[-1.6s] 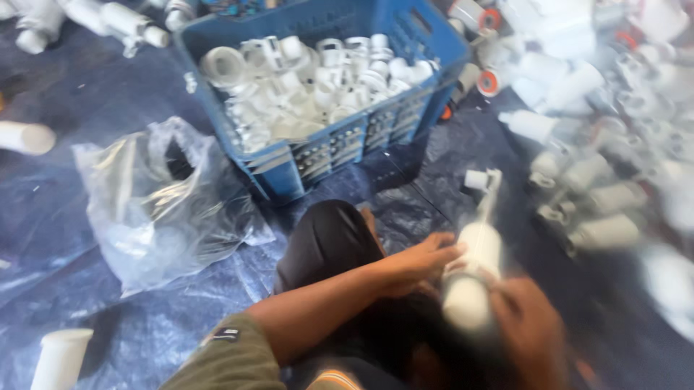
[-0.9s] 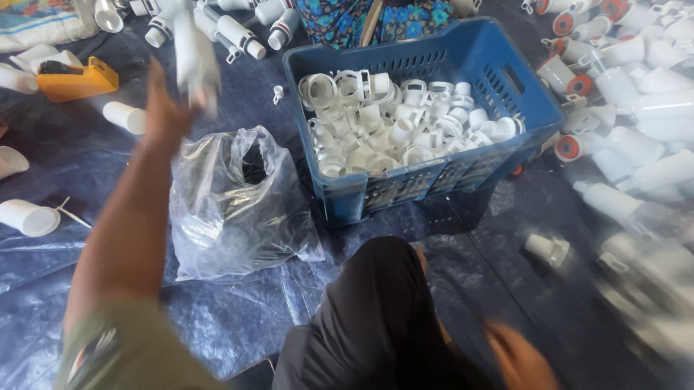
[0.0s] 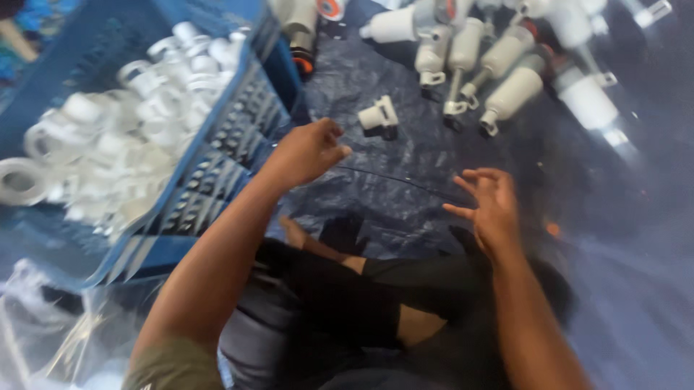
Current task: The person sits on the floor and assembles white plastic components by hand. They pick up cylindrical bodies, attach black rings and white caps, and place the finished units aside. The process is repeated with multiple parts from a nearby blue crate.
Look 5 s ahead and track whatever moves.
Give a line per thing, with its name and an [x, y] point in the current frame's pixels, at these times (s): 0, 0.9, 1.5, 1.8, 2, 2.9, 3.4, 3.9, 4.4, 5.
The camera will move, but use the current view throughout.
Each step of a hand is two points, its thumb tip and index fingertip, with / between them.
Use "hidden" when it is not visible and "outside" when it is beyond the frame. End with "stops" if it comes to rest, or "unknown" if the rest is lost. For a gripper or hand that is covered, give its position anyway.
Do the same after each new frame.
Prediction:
white slotted base cap: [377, 114] [345, 176] [323, 183] [323, 181] [318, 182] [352, 184] [348, 192] [356, 217] [373, 211] [364, 212]
white valve body with orange seal: [514, 93] [483, 114] [390, 242] [373, 244] [372, 232] [365, 219] [339, 227] [339, 215] [327, 204] [332, 190]
left hand: [344, 150]/[334, 132] [356, 186]/[335, 150] [328, 206]/[292, 169] [327, 207]/[295, 169] [323, 203]/[291, 173] [338, 195]/[342, 172] [343, 217]/[339, 174] [349, 222]/[345, 173] [356, 206]/[347, 189] [349, 205]/[344, 190]
right hand: [480, 179]/[475, 174] [432, 163]/[446, 143] [409, 259]/[409, 216] [398, 259]/[388, 219] [398, 238]/[392, 200] [365, 224]/[384, 182] [356, 231]/[361, 174] [372, 213]/[361, 189] [386, 190]/[372, 183] [371, 199]/[363, 187]

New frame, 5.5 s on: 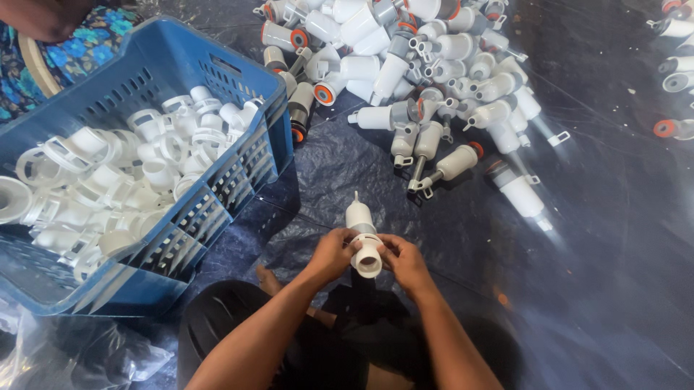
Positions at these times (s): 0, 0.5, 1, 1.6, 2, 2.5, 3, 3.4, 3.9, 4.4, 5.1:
white slotted base cap: [368, 257] [364, 264] [368, 271] [368, 274] [369, 265] [369, 274] [362, 273] [360, 274] [357, 275] [363, 267] [363, 268]
left hand: [362, 243]/[360, 237] [360, 245]/[360, 241] [366, 257]/[363, 248] [367, 257]/[365, 250] [371, 250]/[367, 239] [370, 258]/[368, 249] [361, 257]/[360, 250] [365, 259]/[359, 247] [366, 261]/[356, 253] [363, 250]/[360, 244] [370, 254]/[361, 242]
right hand: [377, 243]/[372, 237] [374, 255]/[371, 245] [373, 255]/[372, 246] [371, 254]/[370, 248] [379, 250]/[378, 243] [367, 259]/[374, 248] [364, 256]/[366, 248] [361, 260]/[365, 248] [359, 258]/[362, 250] [366, 250]/[367, 242] [363, 253]/[365, 242]

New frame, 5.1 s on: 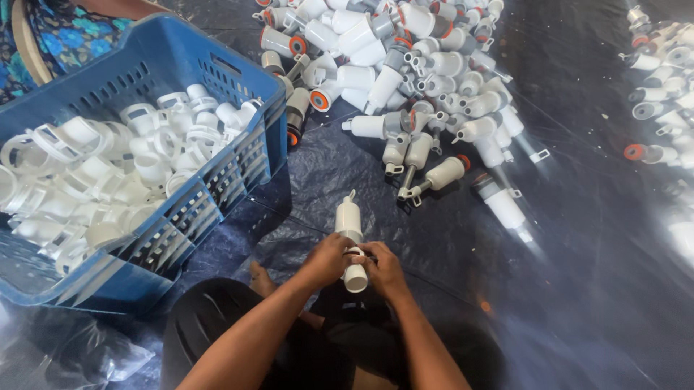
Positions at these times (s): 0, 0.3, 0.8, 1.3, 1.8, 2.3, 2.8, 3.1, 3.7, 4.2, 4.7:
white slotted base cap: [355, 272] [352, 275] [355, 269] [353, 267] [347, 275] [335, 271] [349, 257] stops
left hand: [362, 259]/[354, 247] [353, 261]/[350, 251] [355, 253]/[357, 242] [353, 251]/[355, 236] [345, 260]/[342, 248] [343, 264]/[329, 252] [347, 246]/[341, 235] [348, 246]/[345, 235] [348, 248]/[346, 234] [349, 251]/[342, 244] [347, 248]/[344, 241]
right hand: [356, 257]/[358, 247] [356, 257]/[358, 250] [358, 252]/[360, 242] [360, 255]/[365, 240] [352, 260]/[350, 257] [342, 268]/[342, 257] [359, 255]/[360, 241] [363, 253]/[364, 240] [359, 261]/[362, 238] [362, 254]/[359, 241] [360, 253]/[358, 241]

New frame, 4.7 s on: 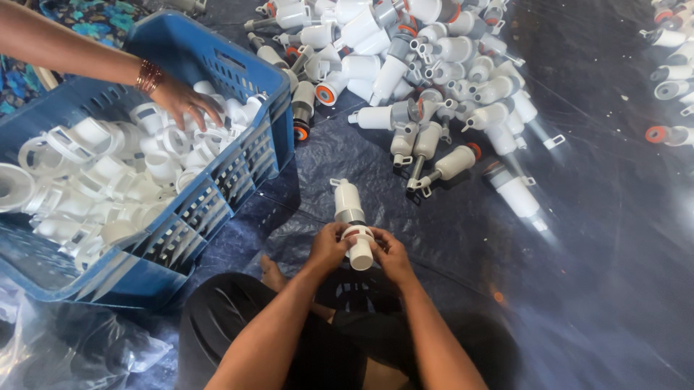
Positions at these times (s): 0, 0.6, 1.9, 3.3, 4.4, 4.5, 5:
white slotted base cap: [359, 248] [365, 253] [364, 257] [371, 257] [372, 260] stops
white valve body with orange seal: [348, 203] [354, 208] [363, 209] [364, 206] [373, 210] [370, 210] [364, 208]
left hand: [355, 239]/[352, 231] [361, 245]/[360, 234] [360, 247]/[360, 230] [365, 250]/[366, 235] [377, 249]/[371, 237] [378, 252]/[369, 240] [363, 249]/[364, 240]

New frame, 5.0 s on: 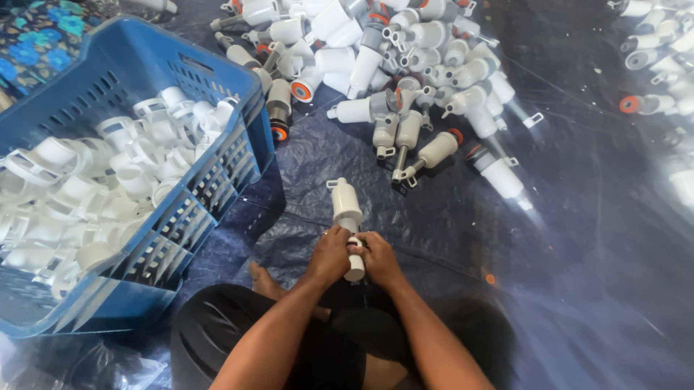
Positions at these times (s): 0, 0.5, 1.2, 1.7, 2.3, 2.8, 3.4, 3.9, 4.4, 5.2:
white slotted base cap: [355, 260] [359, 256] [358, 259] [357, 260] [360, 261] [351, 247] [356, 241] [351, 254] [353, 239] [358, 252]
left hand: [349, 247]/[349, 238] [359, 243]/[355, 229] [353, 245]/[351, 237] [357, 244]/[355, 229] [362, 245]/[359, 228] [344, 235]/[341, 225] [349, 230]/[344, 224] [352, 242]/[346, 222] [345, 230]/[342, 222] [361, 242]/[356, 228]

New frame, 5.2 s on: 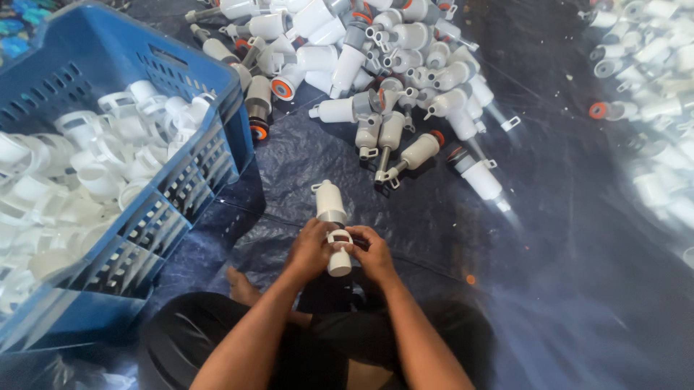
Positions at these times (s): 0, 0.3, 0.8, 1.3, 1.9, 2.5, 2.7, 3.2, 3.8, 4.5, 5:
white slotted base cap: [339, 253] [339, 255] [338, 258] [339, 261] [340, 261] [338, 255] [340, 240] [352, 248] [338, 259] [340, 254] [347, 268]
white valve body with orange seal: [330, 204] [325, 204] [326, 206] [324, 207] [324, 209] [327, 209] [319, 175] [352, 184] [312, 220] [316, 214] [330, 216]
left hand: [342, 244]/[338, 230] [341, 246]/[335, 231] [341, 247]/[336, 232] [342, 250]/[334, 237] [342, 248]/[335, 239] [334, 243]/[329, 233] [335, 238]/[330, 221] [306, 215]/[264, 178] [328, 221]/[298, 194] [344, 238]/[339, 217] [346, 245]/[355, 232]
right hand: [344, 245]/[347, 229] [342, 246]/[345, 233] [339, 249]/[341, 232] [337, 249]/[341, 237] [342, 246]/[341, 238] [343, 245]/[343, 233] [342, 252]/[346, 232] [341, 265]/[344, 244] [318, 265]/[343, 247] [323, 261]/[346, 245] [339, 282]/[326, 270]

